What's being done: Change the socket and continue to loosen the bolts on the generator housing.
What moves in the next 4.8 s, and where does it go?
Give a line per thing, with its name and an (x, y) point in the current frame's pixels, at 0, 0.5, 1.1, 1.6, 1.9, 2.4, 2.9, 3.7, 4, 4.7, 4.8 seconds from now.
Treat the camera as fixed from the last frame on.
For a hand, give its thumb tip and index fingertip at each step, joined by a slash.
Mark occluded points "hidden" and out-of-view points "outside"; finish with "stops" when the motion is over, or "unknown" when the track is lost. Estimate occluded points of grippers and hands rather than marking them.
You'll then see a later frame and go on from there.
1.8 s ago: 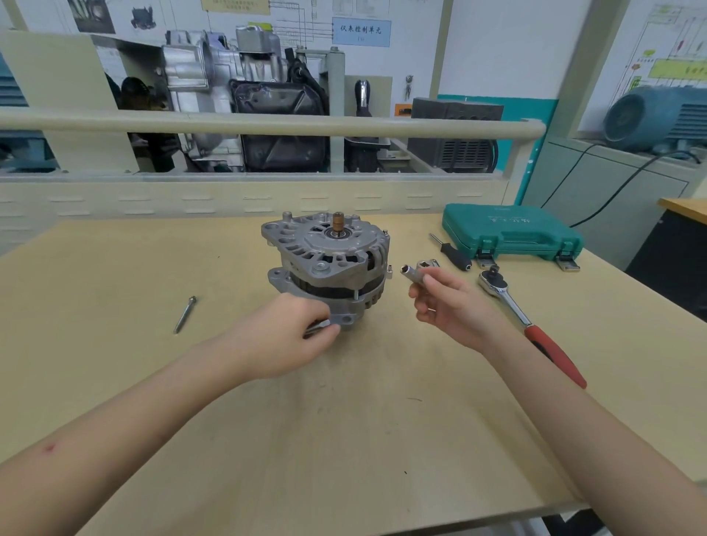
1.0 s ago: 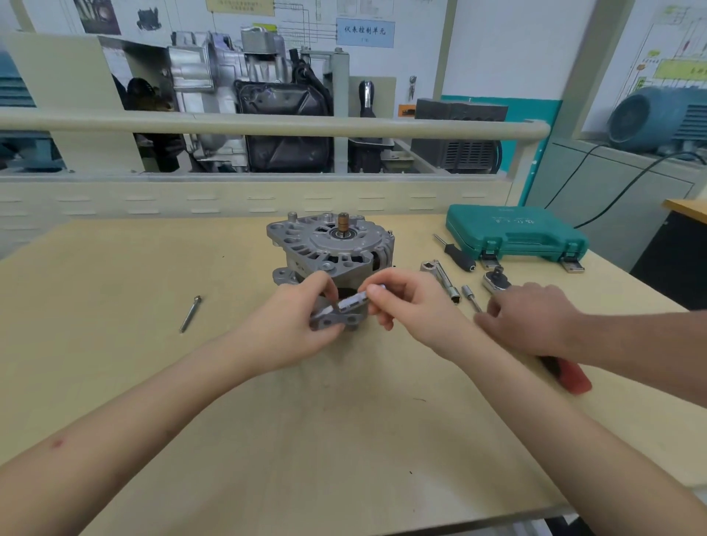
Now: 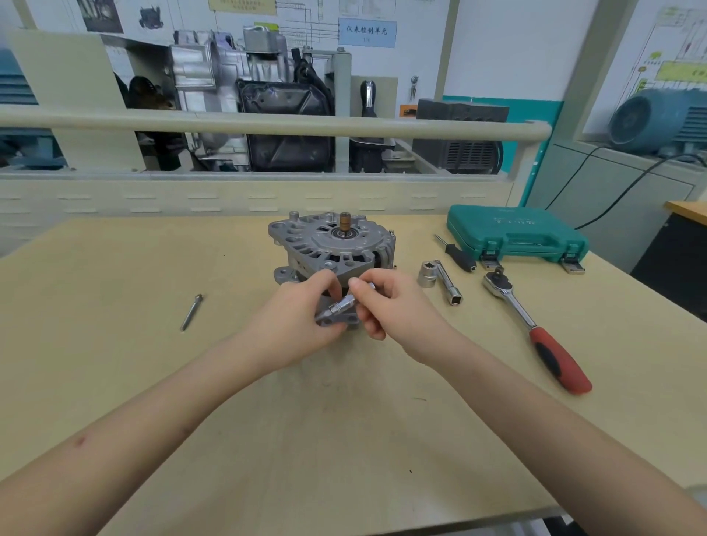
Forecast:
green-handled ratchet wrench with extension: (325, 317) (296, 314) (436, 245) (463, 228) (412, 195) (327, 179) (336, 179) (330, 185) (397, 147) (385, 186) (381, 187)
long chrome socket: (347, 302) (323, 246) (358, 186) (370, 230) (339, 245) (318, 249) (324, 256) (316, 255) (360, 234) (361, 261) (359, 259)
left hand: (351, 315)/(339, 298) (325, 267)/(319, 283) (352, 273)/(333, 248) (330, 291)/(330, 260) (313, 295)/(317, 254) (314, 267)/(323, 248) (344, 282)/(346, 238) (344, 274)/(337, 256) (320, 265)/(320, 235) (302, 263)/(310, 230) (306, 253)/(313, 227)
right hand: (347, 279)/(350, 302) (340, 285)/(341, 262) (408, 180)/(407, 183) (419, 193)/(423, 197) (361, 196)/(369, 200) (299, 215)/(321, 202) (313, 202)/(334, 199) (294, 213)/(311, 201) (364, 175)/(382, 168) (358, 208)/(375, 200) (357, 210)/(368, 201)

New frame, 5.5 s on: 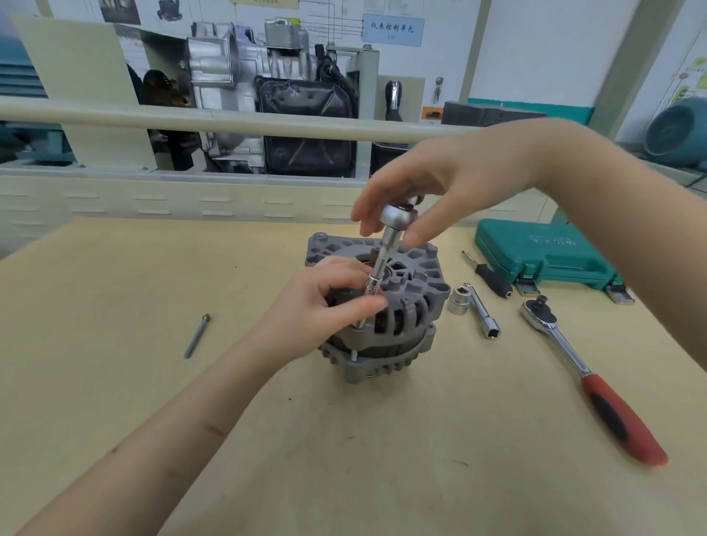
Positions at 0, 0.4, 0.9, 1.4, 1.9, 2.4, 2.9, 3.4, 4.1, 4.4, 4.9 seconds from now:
green-handled ratchet wrench with extension: (405, 208) (386, 202) (475, 232) (415, 207) (370, 202) (363, 204) (450, 229) (449, 236) (438, 216) (370, 202) (385, 202)
long chrome socket: (368, 301) (364, 305) (366, 303) (353, 303) (346, 301) (344, 302) (345, 302) (342, 301) (343, 302) (343, 303) (349, 304)
left hand: (386, 302)/(390, 301) (380, 304)/(393, 298) (386, 304)/(376, 301) (381, 293)/(353, 293) (359, 292)/(362, 276) (360, 286)/(363, 277) (368, 286)/(344, 290) (366, 286)/(342, 289) (370, 288)/(349, 287) (363, 285)/(349, 285) (371, 289)/(374, 290)
right hand: (396, 252)/(350, 232) (356, 247)/(326, 242) (352, 241)/(406, 237) (333, 239)/(368, 239) (329, 233)/(309, 217) (317, 225)/(301, 209) (328, 225)/(384, 230) (329, 222)/(382, 229) (325, 228)/(369, 229) (333, 238)/(337, 232) (346, 242)/(345, 230)

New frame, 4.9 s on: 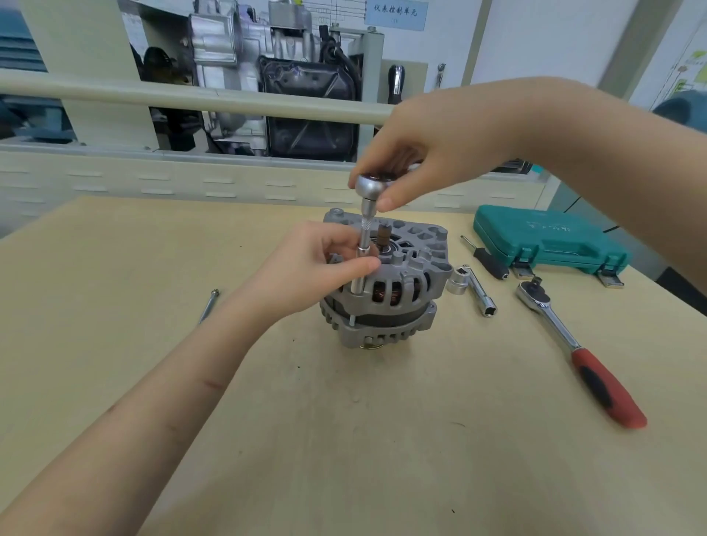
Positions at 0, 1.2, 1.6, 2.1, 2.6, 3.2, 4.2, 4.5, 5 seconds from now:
green-handled ratchet wrench with extension: (398, 175) (466, 190) (456, 189) (395, 176) (438, 189) (424, 192) (384, 177) (448, 204) (447, 193)
long chrome socket: (360, 272) (374, 275) (369, 274) (353, 269) (347, 265) (334, 256) (349, 267) (353, 270) (355, 269)
left hand: (380, 260)/(383, 260) (391, 270)/(375, 276) (388, 266)/(378, 258) (369, 263)/(368, 262) (357, 284)/(347, 272) (336, 270)/(329, 266) (360, 262)/(350, 275) (369, 263)/(354, 270) (370, 255)/(353, 262)
right hand: (362, 210)/(357, 203) (345, 201)/(399, 208) (364, 209)/(408, 207) (354, 201)/(366, 193) (339, 198)/(375, 196) (327, 186)/(354, 186) (342, 198)/(337, 191) (334, 195)/(389, 186) (332, 194)/(383, 194)

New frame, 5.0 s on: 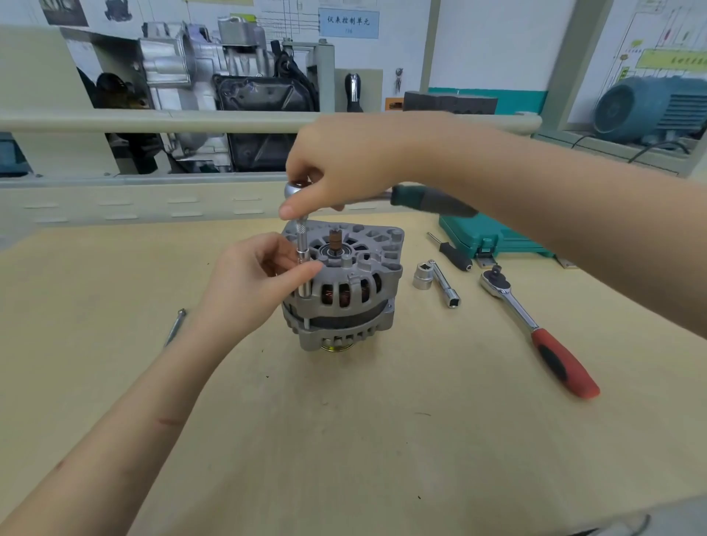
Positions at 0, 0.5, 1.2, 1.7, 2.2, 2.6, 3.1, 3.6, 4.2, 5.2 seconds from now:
green-handled ratchet wrench with extension: (381, 195) (323, 181) (396, 202) (370, 190) (359, 187) (352, 180) (350, 177) (306, 182) (342, 181) (392, 195)
long chrome socket: (304, 275) (303, 276) (303, 276) (302, 272) (288, 265) (289, 263) (289, 262) (288, 270) (295, 273) (306, 272)
left hand: (320, 260)/(303, 268) (319, 265)/(302, 270) (318, 263)/(305, 265) (317, 286)/(306, 285) (292, 277)/(286, 279) (298, 279)/(294, 278) (285, 278)/(292, 273) (296, 302)/(291, 288) (306, 305)/(299, 289) (311, 284)/(310, 260)
right hand: (271, 205)/(322, 201) (305, 205)/(275, 197) (286, 205)/(333, 206) (285, 201)/(297, 201) (274, 196)/(285, 198) (270, 188)/(290, 198) (271, 184)/(284, 197) (279, 204)/(268, 201) (279, 204)/(279, 211) (293, 207)/(307, 206)

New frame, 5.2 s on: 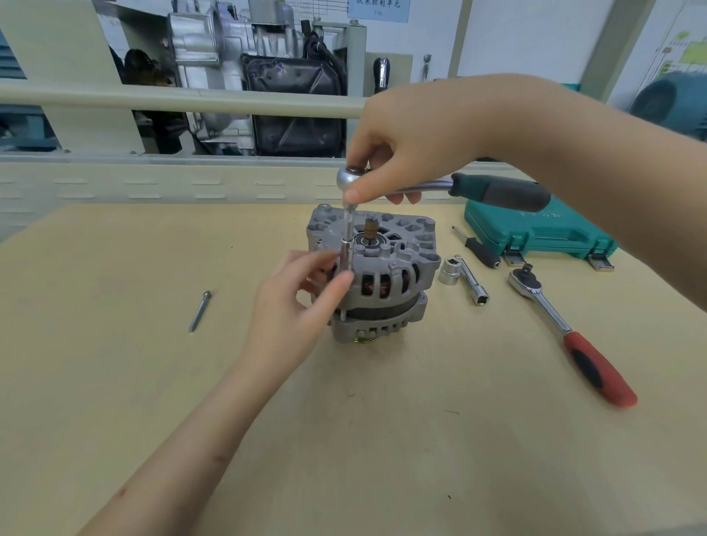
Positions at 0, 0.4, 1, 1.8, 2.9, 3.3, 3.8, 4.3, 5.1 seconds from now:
green-handled ratchet wrench with extension: (442, 185) (439, 187) (435, 189) (383, 167) (385, 170) (343, 167) (351, 169) (352, 170) (408, 179)
long chrome socket: (345, 261) (344, 266) (341, 266) (336, 262) (322, 257) (325, 259) (326, 259) (325, 258) (322, 253)
left hand: (348, 273)/(348, 248) (356, 252)/(347, 252) (360, 243)/(342, 251) (346, 256)/(352, 250) (338, 234)/(319, 242) (342, 242)/(342, 240) (342, 243)/(344, 238) (341, 243)/(336, 241) (352, 219)/(357, 257)
right hand: (338, 192)/(349, 193) (319, 187)/(369, 201) (319, 194)/(375, 183) (323, 194)/(358, 189) (294, 189)/(347, 180) (305, 191)/(310, 182) (310, 193)/(322, 182) (313, 186)/(322, 181) (307, 176)/(346, 185)

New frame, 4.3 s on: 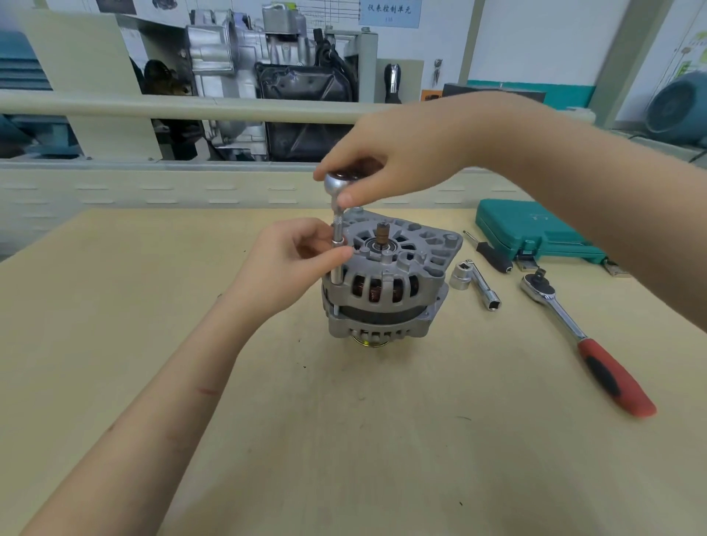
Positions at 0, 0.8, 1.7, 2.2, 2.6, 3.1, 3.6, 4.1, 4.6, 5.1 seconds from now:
silver generator (alternator): (387, 277) (386, 278) (339, 290) (344, 293) stops
green-handled ratchet wrench with extension: (365, 177) (420, 185) (383, 184) (386, 191) (368, 188) (324, 193) (383, 199) (376, 191) (362, 192) (357, 192)
long chrome socket: (337, 263) (334, 258) (332, 287) (323, 291) (307, 287) (300, 286) (294, 283) (294, 282) (291, 281) (288, 279)
left hand: (353, 247)/(348, 246) (363, 223)/(369, 261) (281, 249)/(273, 252) (340, 288)/(322, 300) (317, 275)/(317, 276) (316, 269)/(314, 278) (317, 264)/(302, 273) (313, 263)/(299, 267) (307, 257)/(294, 264) (309, 257)/(297, 270)
right hand: (327, 193)/(335, 187) (321, 183)/(358, 191) (303, 199)/(308, 210) (290, 217)/(318, 221) (284, 206)/(292, 201) (252, 207)/(272, 209) (258, 196)/(297, 207) (262, 196)/(294, 206) (250, 194)/(284, 205) (262, 200)/(291, 198)

